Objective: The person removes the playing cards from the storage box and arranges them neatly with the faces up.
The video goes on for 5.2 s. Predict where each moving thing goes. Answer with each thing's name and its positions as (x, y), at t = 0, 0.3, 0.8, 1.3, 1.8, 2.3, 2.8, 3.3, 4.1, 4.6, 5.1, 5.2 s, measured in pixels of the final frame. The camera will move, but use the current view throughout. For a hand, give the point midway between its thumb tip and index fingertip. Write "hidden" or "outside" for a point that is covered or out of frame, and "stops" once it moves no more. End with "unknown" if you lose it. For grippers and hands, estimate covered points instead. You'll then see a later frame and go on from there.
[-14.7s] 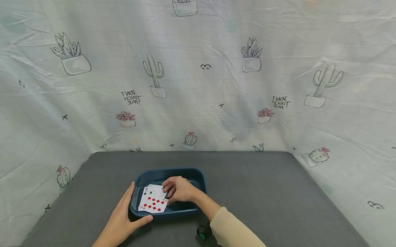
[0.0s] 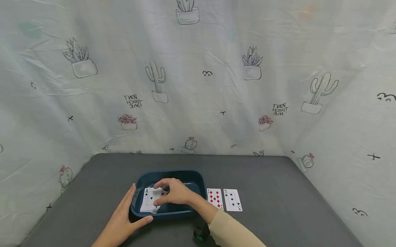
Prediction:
ace of spades playing card: (150, 199) (150, 198) (150, 198) (147, 202) (149, 199) (150, 196) (148, 196) (149, 201) (148, 201) (158, 196) (190, 193) (197, 193)
right hand: (151, 197) (153, 199) (152, 199) (148, 202) (150, 198) (151, 195) (151, 196) (151, 200) (149, 201) (161, 194) (193, 192) (200, 193)

